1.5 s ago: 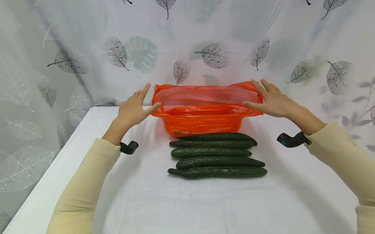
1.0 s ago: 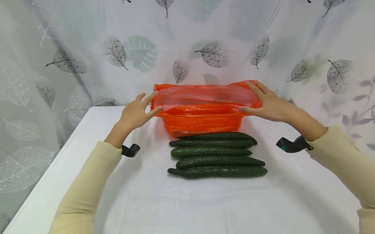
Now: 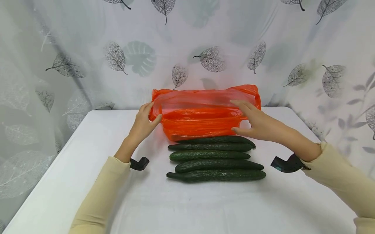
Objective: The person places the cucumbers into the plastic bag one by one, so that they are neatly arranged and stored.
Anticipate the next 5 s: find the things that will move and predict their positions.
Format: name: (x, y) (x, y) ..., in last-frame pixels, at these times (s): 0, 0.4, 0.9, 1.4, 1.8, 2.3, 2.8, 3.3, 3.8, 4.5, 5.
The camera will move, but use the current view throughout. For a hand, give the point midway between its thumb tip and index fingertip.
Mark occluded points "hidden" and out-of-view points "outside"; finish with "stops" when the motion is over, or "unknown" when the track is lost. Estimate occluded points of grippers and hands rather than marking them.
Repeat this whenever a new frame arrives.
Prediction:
dark green cucumber with narrow neck: (217, 175) (217, 175) (217, 175) (217, 175) (217, 175) (217, 175) (216, 177) (217, 180) (217, 179) (220, 171) (219, 156)
left hand: (159, 109) (160, 109) (161, 113) (162, 114) (163, 115) (165, 117) stops
right hand: (234, 116) (227, 126) (222, 141) (220, 155) (219, 169) (219, 176) (217, 180) (217, 182) (217, 181) (222, 173) (223, 158)

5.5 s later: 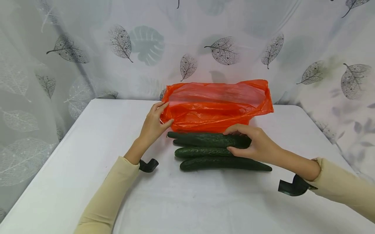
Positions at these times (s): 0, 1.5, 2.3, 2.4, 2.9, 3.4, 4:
dark green cucumber with narrow neck: (223, 140) (211, 99) (206, 90) (207, 90) (210, 97) (213, 104) (212, 113)
right hand: (228, 144) (219, 103) (211, 92) (212, 92) (215, 98) (218, 105) (216, 113)

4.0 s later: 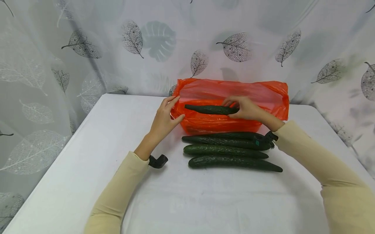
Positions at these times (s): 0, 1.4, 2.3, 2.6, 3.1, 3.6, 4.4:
dark green cucumber with narrow neck: (222, 110) (220, 119) stops
right hand: (227, 111) (219, 119) (223, 115) (222, 113) (218, 117) (219, 127) (221, 157)

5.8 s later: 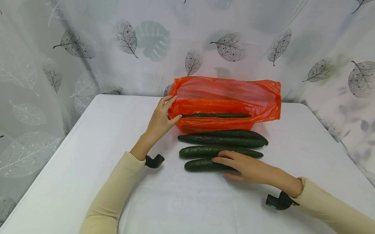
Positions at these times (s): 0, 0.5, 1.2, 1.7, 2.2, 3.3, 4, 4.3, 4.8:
dark green curved cucumber: (230, 164) (230, 165) (228, 154) (229, 143) (228, 124) (217, 91) (217, 96) (217, 100) (213, 105)
right hand: (221, 169) (220, 168) (221, 159) (221, 146) (222, 127) (213, 91) (211, 95) (211, 100) (205, 106)

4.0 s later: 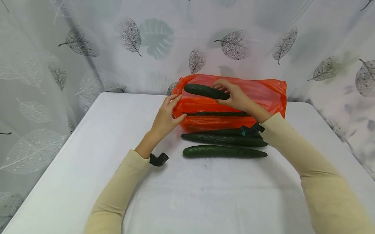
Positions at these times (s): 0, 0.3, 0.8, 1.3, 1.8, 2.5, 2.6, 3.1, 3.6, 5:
dark green curved cucumber: (221, 95) (221, 98) (217, 104) (215, 106) (216, 109) stops
right hand: (216, 94) (215, 98) (209, 105) (208, 105) (206, 108) (207, 106) (208, 105) (209, 106) (209, 111) (215, 137)

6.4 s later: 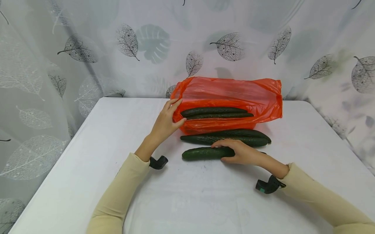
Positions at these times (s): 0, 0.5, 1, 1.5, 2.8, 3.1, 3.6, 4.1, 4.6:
lighter green plump cucumber: (224, 153) (225, 152) (228, 143) (227, 125) (222, 95) (219, 95) (221, 99) (221, 101) (216, 103)
right hand: (218, 154) (219, 153) (223, 144) (226, 127) (220, 93) (217, 93) (219, 98) (216, 101) (210, 104)

